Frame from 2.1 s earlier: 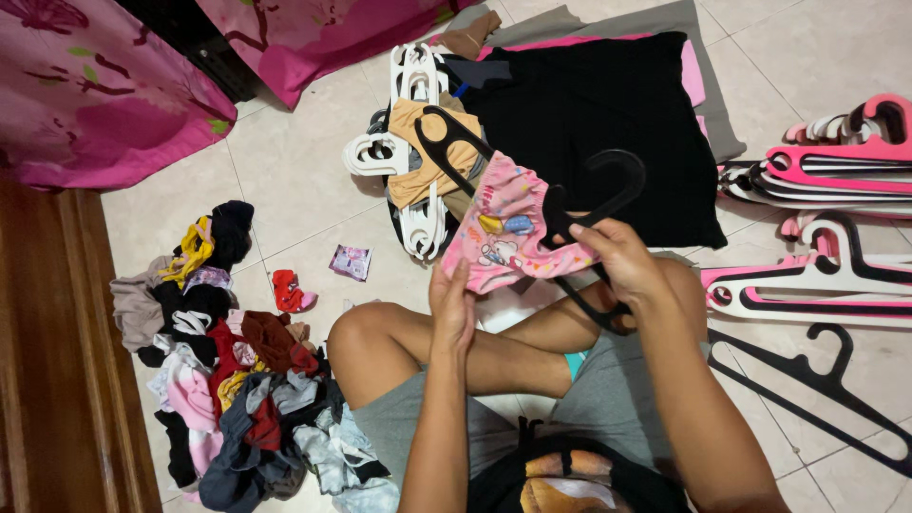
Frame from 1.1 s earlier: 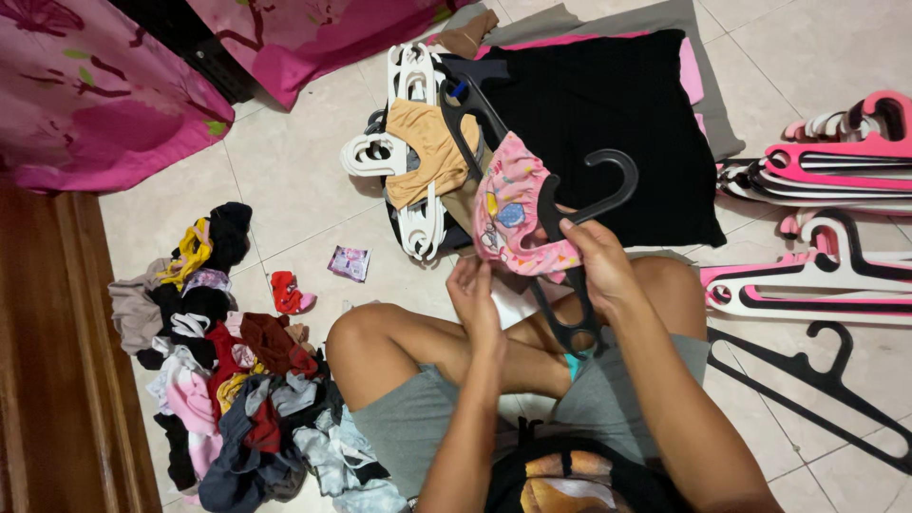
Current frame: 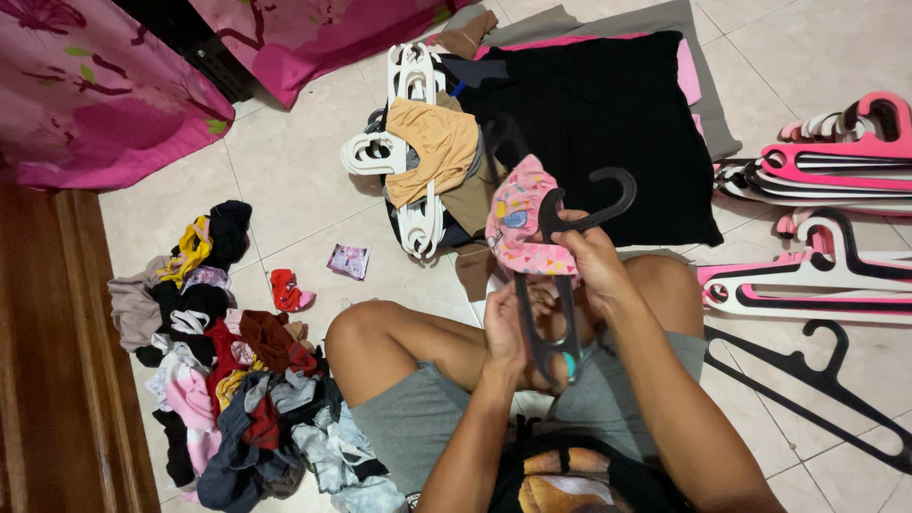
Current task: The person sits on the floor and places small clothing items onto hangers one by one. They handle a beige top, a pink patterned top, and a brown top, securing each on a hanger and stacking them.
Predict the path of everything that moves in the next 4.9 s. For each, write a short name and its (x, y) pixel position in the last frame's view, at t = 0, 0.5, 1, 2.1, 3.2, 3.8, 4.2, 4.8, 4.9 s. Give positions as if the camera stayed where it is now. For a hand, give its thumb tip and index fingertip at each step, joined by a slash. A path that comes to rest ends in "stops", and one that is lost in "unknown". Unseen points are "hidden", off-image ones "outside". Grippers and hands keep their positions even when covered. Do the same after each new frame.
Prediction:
black plastic hanger: (544, 235) (547, 229) (569, 213) (592, 196) (526, 255) (519, 270) (523, 261) (488, 247) (487, 244)
small pink patterned garment: (519, 221) (525, 215) (549, 202) (564, 197) (521, 270) (497, 270) (506, 262) (510, 232) (513, 239)
left hand: (504, 287)/(536, 281) (542, 284)/(547, 277) (548, 293)/(549, 280) (501, 308)/(476, 285) (480, 240)/(470, 224) (433, 217)/(437, 222) (478, 251)/(475, 248) (487, 264)/(502, 281) (485, 263)/(498, 290)
right hand: (556, 233)/(552, 216) (549, 236)/(555, 214) (568, 218)/(585, 184) (581, 207)/(601, 169) (544, 269)/(526, 233) (545, 289)/(518, 254) (534, 274)/(521, 236) (518, 300)/(494, 266) (523, 280)/(507, 265)

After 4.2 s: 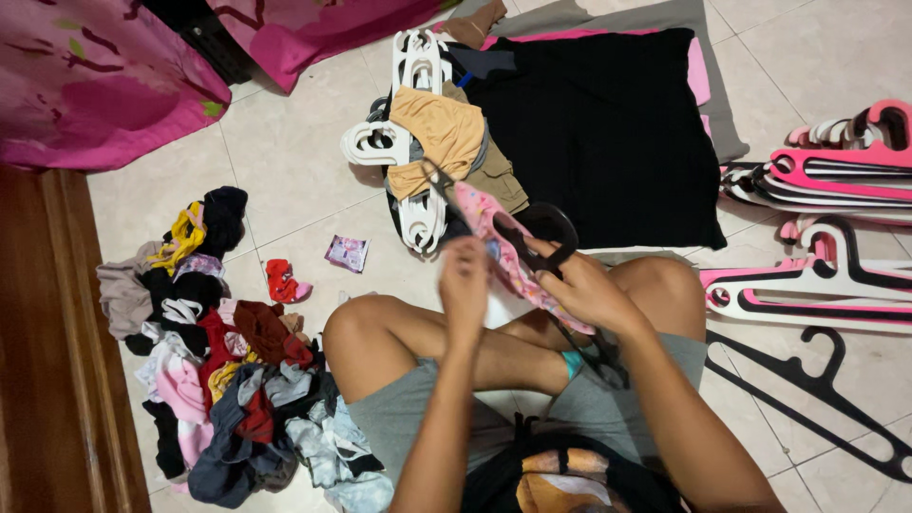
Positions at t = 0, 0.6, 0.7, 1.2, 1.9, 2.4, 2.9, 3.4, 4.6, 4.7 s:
black plastic hanger: (527, 259) (491, 243) (490, 240) (512, 246) (531, 267) (530, 267) (495, 236) (502, 223) (541, 246) (542, 246)
small pink patterned garment: (510, 259) (514, 229) (516, 236) (529, 270) (536, 280) (536, 288) (516, 235) (519, 209) (551, 249) (551, 248)
left hand: (481, 247)/(478, 244) (490, 261)/(503, 278) (487, 259)/(499, 287) (496, 270)/(502, 292) (516, 291)/(510, 276) (513, 287)/(509, 269) (485, 253)/(491, 245) (491, 248)/(499, 232) (511, 292)/(518, 294) (504, 290)/(511, 290)
right hand: (538, 273)/(526, 234) (520, 298)/(498, 263) (526, 278)/(510, 262) (537, 242)/(558, 219) (548, 220)/(560, 215) (565, 231)/(564, 227) (526, 268)/(524, 261) (512, 284)/(513, 278) (521, 253)/(513, 230) (523, 252)/(513, 228)

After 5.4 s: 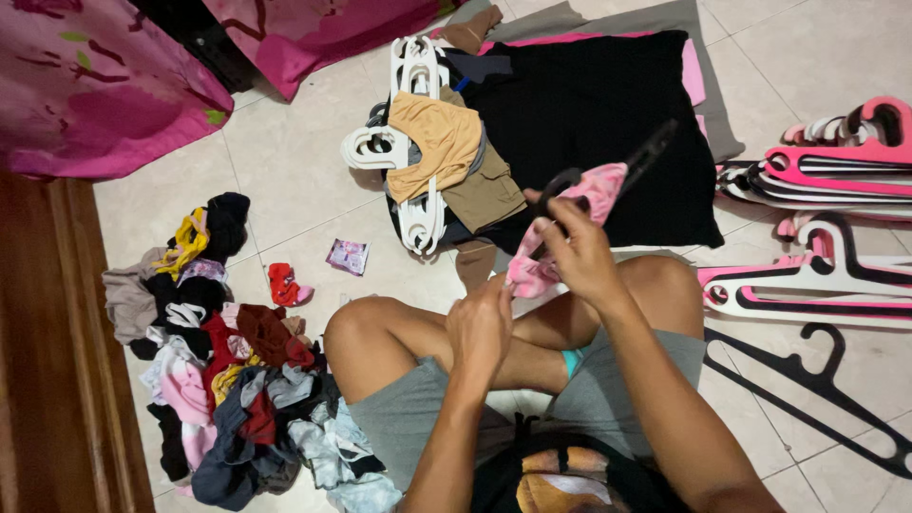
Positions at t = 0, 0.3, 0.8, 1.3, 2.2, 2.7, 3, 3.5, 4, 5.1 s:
black plastic hanger: (563, 221) (553, 232) (531, 233) (529, 208) (517, 187) (467, 156) (422, 139) (406, 141) (393, 140) (393, 140)
small pink patterned garment: (563, 231) (545, 253) (525, 261) (533, 243) (530, 233) (499, 182) (456, 147) (434, 147) stops
left hand: (513, 284)/(511, 271) (491, 279)/(491, 275) (458, 270)/(451, 262) (452, 262)/(446, 270) (443, 243)/(452, 257) (436, 226)/(436, 231) (418, 200)/(422, 210) (407, 197)/(403, 204) (441, 135)/(423, 105) (438, 135)/(426, 119)
right hand: (539, 221)/(531, 191) (582, 209)/(564, 201) (601, 209)/(600, 202) (647, 200)/(658, 184) (564, 215)/(545, 204) (539, 176)/(531, 171) (494, 121)/(489, 124) (463, 116)/(465, 114) (418, 127)/(412, 108) (465, 127)/(470, 111)

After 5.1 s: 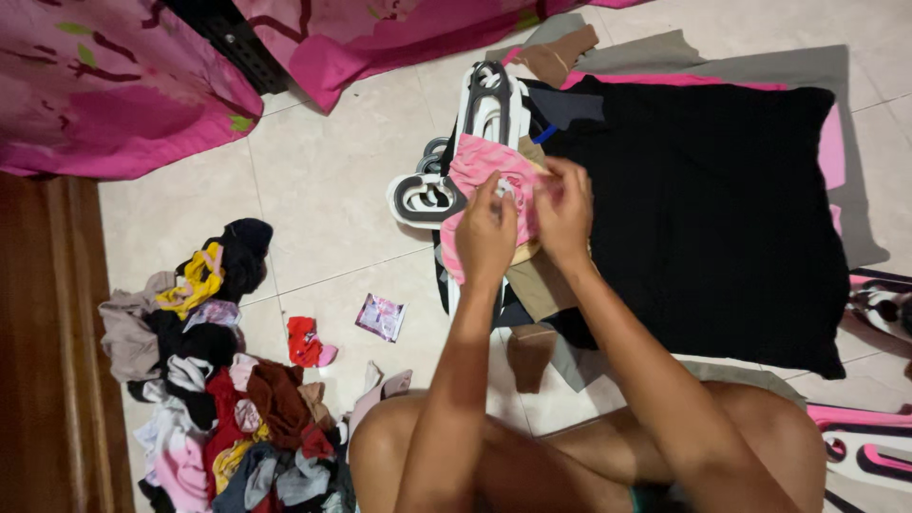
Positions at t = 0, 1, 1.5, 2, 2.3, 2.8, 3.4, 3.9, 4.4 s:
small pink patterned garment: (496, 197) (492, 176) stops
small rust-brown garment: (279, 400) (279, 400) (279, 400) (279, 400) (267, 397) (279, 389) (218, 427) (293, 432) (447, 379)
left hand: (506, 198)/(492, 174) (499, 241)/(499, 239) (350, 330)/(345, 313) (214, 429)/(210, 419) (259, 429)/(235, 426) (269, 425)/(251, 416) (169, 500)/(139, 484) (220, 489)/(213, 459) (403, 472)/(347, 410)
right hand: (541, 190)/(549, 167) (530, 238)/(527, 224) (363, 308)/(352, 295) (221, 426)/(210, 411) (261, 434)/(260, 421) (298, 424)/(292, 418) (226, 460)/(223, 441) (280, 470)/(277, 455) (451, 421)/(431, 374)

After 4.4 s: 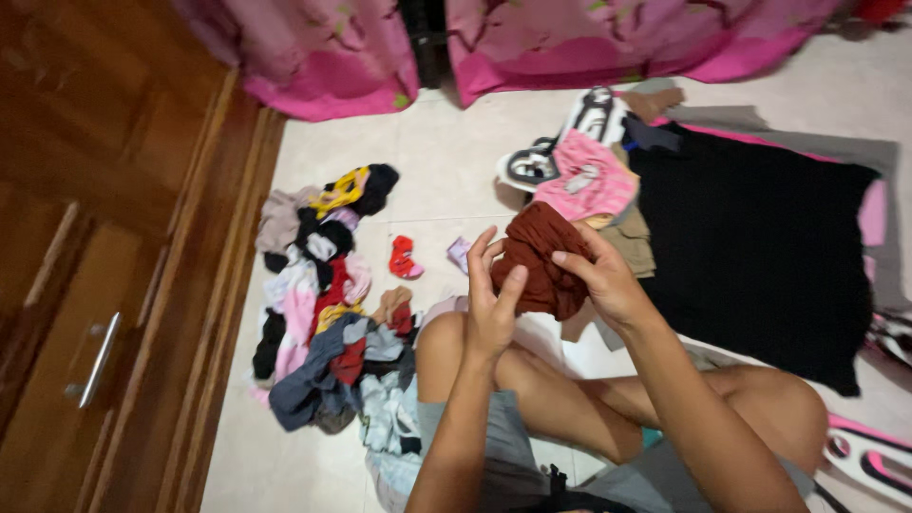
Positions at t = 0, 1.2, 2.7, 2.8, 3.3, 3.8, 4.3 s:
small rust-brown garment: (542, 261) (697, 309) (659, 326) (649, 314) (649, 317) (629, 297) (640, 292)
left hand: (521, 269)/(493, 230) (698, 298)/(684, 296) (677, 287)/(684, 286) (667, 278)/(677, 273) (622, 256)/(632, 248) (574, 238)/(596, 227) (575, 248)/(594, 229)
right hand: (556, 254)/(547, 230) (755, 309)/(734, 304) (719, 283)/(709, 269) (689, 304)/(674, 297) (724, 313)/(714, 319) (745, 324)/(743, 334) (769, 293)/(754, 306)

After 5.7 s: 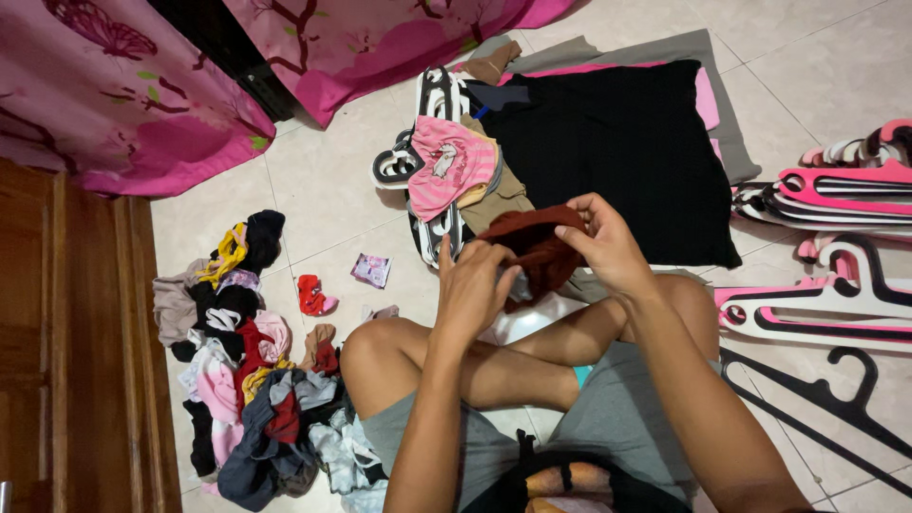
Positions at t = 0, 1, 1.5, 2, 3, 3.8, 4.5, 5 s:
small rust-brown garment: (534, 249) (529, 261) (515, 268) (516, 268) (556, 253) (514, 276) (533, 290) (532, 288)
left hand: (516, 267)/(512, 257) (502, 249)/(496, 247) (466, 237)/(472, 236) (488, 236)/(490, 241) (547, 279)/(540, 265) (493, 267)/(500, 261) (509, 292)/(510, 269) (524, 286)/(523, 265)
right hand: (559, 227)/(562, 211) (553, 250)/(539, 232) (556, 263)/(546, 245) (533, 263)/(532, 239) (551, 263)/(537, 248) (534, 285)/(529, 281) (545, 278)/(537, 261) (547, 295)/(540, 274)

